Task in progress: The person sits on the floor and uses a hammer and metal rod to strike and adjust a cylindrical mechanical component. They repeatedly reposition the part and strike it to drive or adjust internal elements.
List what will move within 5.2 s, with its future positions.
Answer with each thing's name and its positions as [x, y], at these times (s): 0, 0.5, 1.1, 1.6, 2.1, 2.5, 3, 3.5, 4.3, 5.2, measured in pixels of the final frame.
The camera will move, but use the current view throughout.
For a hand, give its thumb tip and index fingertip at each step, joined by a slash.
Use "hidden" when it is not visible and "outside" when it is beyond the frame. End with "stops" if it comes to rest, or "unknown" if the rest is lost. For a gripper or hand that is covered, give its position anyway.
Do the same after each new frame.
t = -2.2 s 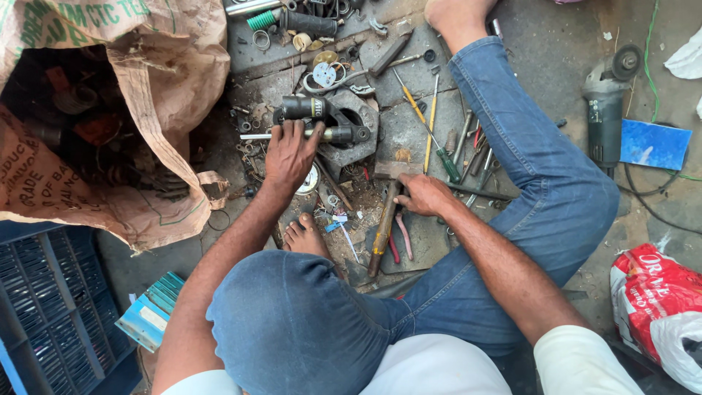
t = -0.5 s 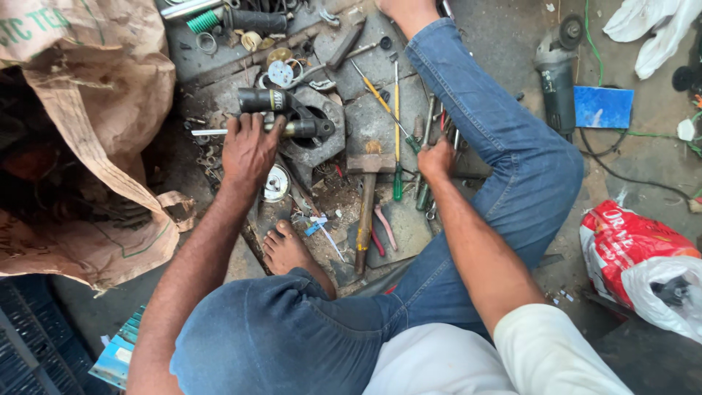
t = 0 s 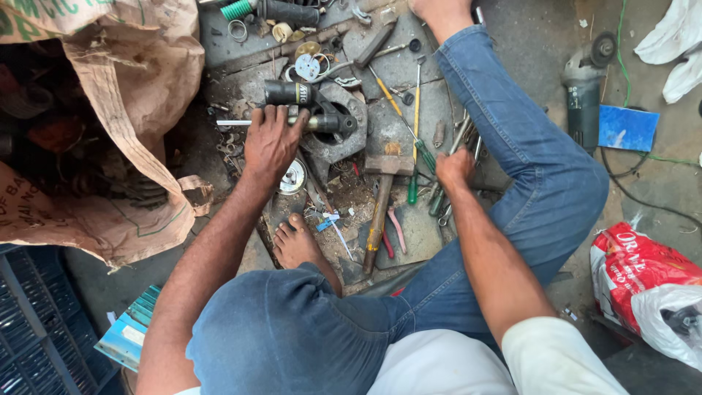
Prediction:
sledge hammer with wooden handle: [384, 195] [384, 195] [384, 195] [384, 195] [384, 195] [384, 195] [384, 195] [384, 195] [380, 202] [455, 205]
metal rod punch: [455, 148] [431, 137] [435, 168] [415, 147] [382, 136] [382, 127] [376, 136] [376, 138] [387, 139] [374, 145]
left hand: [288, 127]/[300, 107] [287, 127]/[299, 107] [289, 137]/[302, 117] [288, 134]/[301, 114] [286, 132]/[301, 114] [287, 132]/[300, 113] [287, 134]/[303, 105] [383, 162]/[391, 101] [411, 110]/[404, 119] [408, 112]/[400, 121]
right hand: [440, 154]/[454, 150] [429, 159]/[438, 141] [412, 165]/[408, 157] [390, 146]/[389, 143] [362, 137]/[367, 132] [363, 129]/[368, 127] [355, 137]/[361, 130] [365, 135]/[366, 126] [369, 186]/[388, 181] [434, 215]/[441, 199]

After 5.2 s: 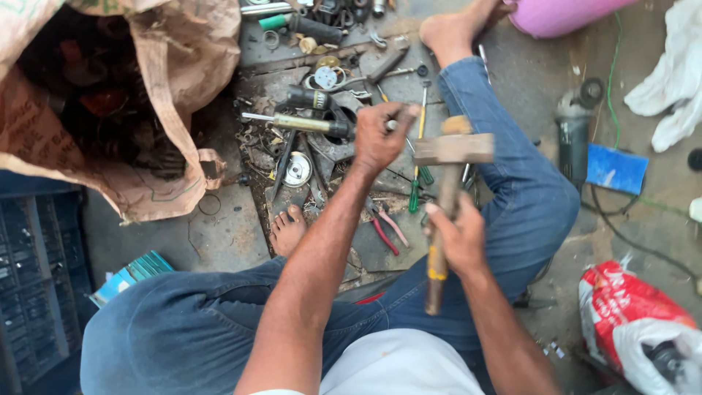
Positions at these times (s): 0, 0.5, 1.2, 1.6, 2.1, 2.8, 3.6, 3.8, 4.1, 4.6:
sledge hammer with wooden handle: [449, 192] [437, 178] [514, 176] [460, 176] [418, 194] [410, 208] [386, 219] stops
metal rod punch: [384, 126] [382, 128] [390, 128] [395, 134] [400, 122] [392, 97] [241, 44] [262, 51] [290, 59] [311, 72]
left hand: [417, 107]/[409, 117] [425, 119]/[415, 119] [421, 122]/[413, 119] [433, 129]/[416, 130] [423, 112]/[416, 115] [422, 75]/[412, 92] outside/[246, 45] outside/[269, 52] [316, 29]/[304, 70] [343, 52]/[324, 84]
right hand: [430, 209]/[437, 197] [429, 202]/[457, 154] [461, 196]/[502, 170] [445, 208]/[478, 161] [409, 192]/[411, 185] [383, 180]/[395, 173] [313, 129]/[318, 107] [339, 138]/[344, 113] [354, 146]/[369, 125] [343, 146]/[361, 136]

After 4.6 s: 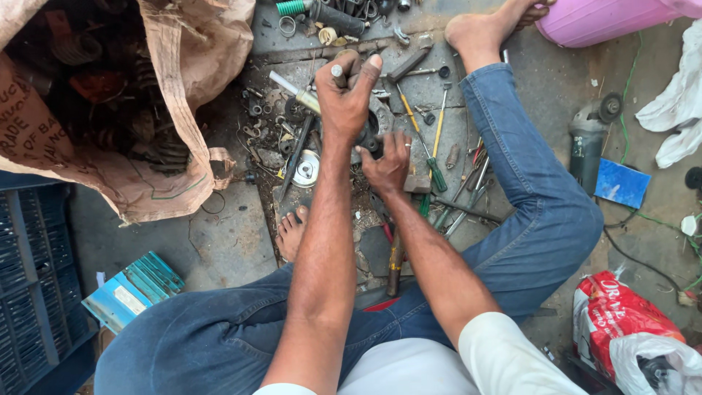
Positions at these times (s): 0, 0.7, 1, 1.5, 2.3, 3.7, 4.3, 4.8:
sledge hammer with wooden handle: [399, 228] [399, 228] [399, 228] [399, 228] [399, 228] [399, 228] [402, 213] [413, 200]
metal rod punch: [341, 79] [359, 93] [354, 96] [357, 95] [384, 104] [411, 128] stops
brass-coloured shock absorber cylinder with black end: [322, 110] [332, 97] [334, 101] [326, 116] [330, 113] [324, 113] stops
left hand: [377, 59]/[353, 92] [395, 84]/[367, 109] [391, 85]/[365, 110] [394, 77]/[371, 105] [418, 89]/[390, 111] [441, 106]/[419, 128] [439, 103]/[414, 120] [445, 104]/[429, 119]
right hand: [360, 150]/[380, 141] [360, 151]/[377, 139] [367, 144]/[382, 130] [370, 135]/[380, 113] [376, 125]/[384, 111] [377, 125]/[386, 122] [403, 185]/[423, 170] [402, 198]/[400, 201]

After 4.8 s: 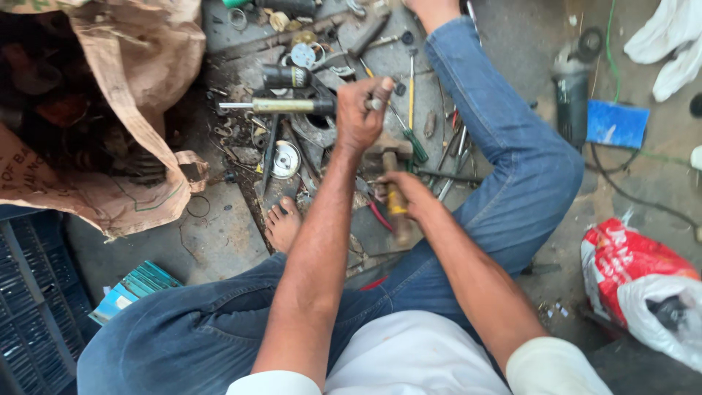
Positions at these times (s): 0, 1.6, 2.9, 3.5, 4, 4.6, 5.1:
sledge hammer with wooden handle: [392, 181] [444, 136] [389, 211] [362, 206] stops
metal rod punch: [366, 105] [376, 108] [335, 59] [197, 43] [281, 58] [261, 74] [269, 49]
brass-coloured shock absorber cylinder with black end: [288, 106] [288, 106] [288, 106] [272, 104] [274, 107] [274, 110] [291, 108]
left hand: [392, 80]/[382, 97] [402, 105]/[391, 101] [354, 37]/[353, 50] [210, 7]/[228, 54] [304, 39]/[296, 72] [287, 52]/[289, 78] outside/[302, 37]
right hand: [381, 181]/[380, 184] [470, 184]/[475, 184] [378, 186]/[391, 172] [314, 108]/[306, 95] [336, 127]/[335, 103] [338, 133]/[340, 113] [341, 125]/[335, 106]

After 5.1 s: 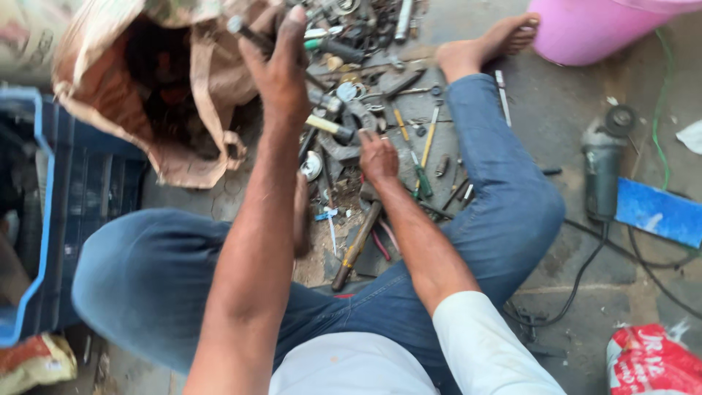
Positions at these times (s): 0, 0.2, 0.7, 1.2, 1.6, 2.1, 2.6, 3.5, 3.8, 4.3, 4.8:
sledge hammer with wooden handle: [370, 219] [370, 219] [370, 219] [370, 219] [370, 219] [370, 219] [370, 219] [370, 219] [375, 221] [382, 200] [364, 142]
metal rod punch: [272, 52] [297, 52] [298, 66] [299, 75] [314, 98] [331, 114] [334, 116] [344, 128] [347, 128] stops
brass-coloured shock absorber cylinder with black end: [320, 124] [324, 121] [322, 123] [325, 123] [310, 113] [306, 112] [305, 115] [308, 129] stops
left hand: [298, 14]/[297, 47] [327, 19]/[315, 54] [328, 30]/[314, 66] [323, 41]/[310, 76] [337, 73]/[327, 98] [354, 96]/[340, 114] [356, 98]/[340, 117] [356, 105]/[354, 127] [360, 107]/[356, 126] [366, 107]/[365, 123] [371, 111]/[369, 119]
right hand: [365, 146]/[362, 130] [362, 144]/[358, 130] [362, 145]/[356, 135] [352, 150]/[354, 131] [350, 149]/[353, 128] [354, 145]/[358, 126] [354, 145]/[358, 125] [368, 157]/[381, 144] [366, 226]/[378, 227] [378, 207]/[379, 208] [391, 188]/[407, 158]

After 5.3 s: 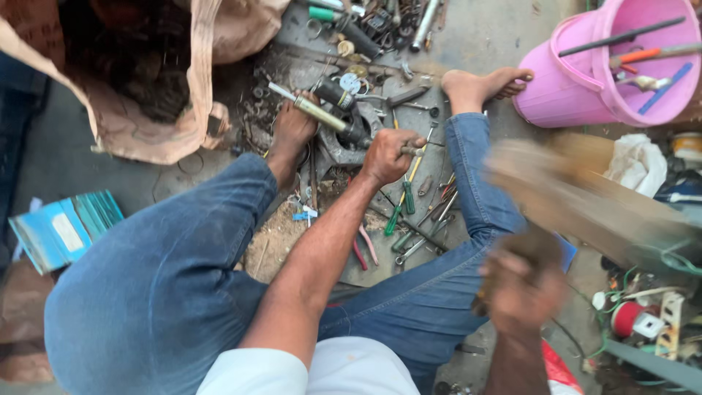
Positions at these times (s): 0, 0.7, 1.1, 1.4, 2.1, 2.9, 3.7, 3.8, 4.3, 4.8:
sledge hammer with wooden handle: [565, 230] [642, 277] [501, 214] [628, 258] [482, 227] [453, 214] [473, 214] [473, 202] [512, 206] [581, 231]
metal rod punch: [395, 148] [401, 143] [398, 149] [397, 143] [384, 113] [391, 123] [405, 145] stops
left hand: [419, 141]/[422, 141] [424, 141]/[424, 140] [421, 146]/[425, 141] [416, 132]/[423, 123] [409, 104]/[384, 124] [419, 113]/[393, 132] [434, 139]/[423, 146] [436, 142]/[426, 146] [432, 148]/[425, 150] [421, 148]/[419, 147]
right hand: [510, 247]/[513, 241] [552, 269]/[555, 238] [492, 244]/[492, 243] [568, 271]/[562, 253] [468, 246]/[460, 243] [443, 230]/[432, 232] [457, 231]/[448, 230] [459, 222]/[450, 221] [487, 233]/[482, 225] [538, 256]/[539, 239]

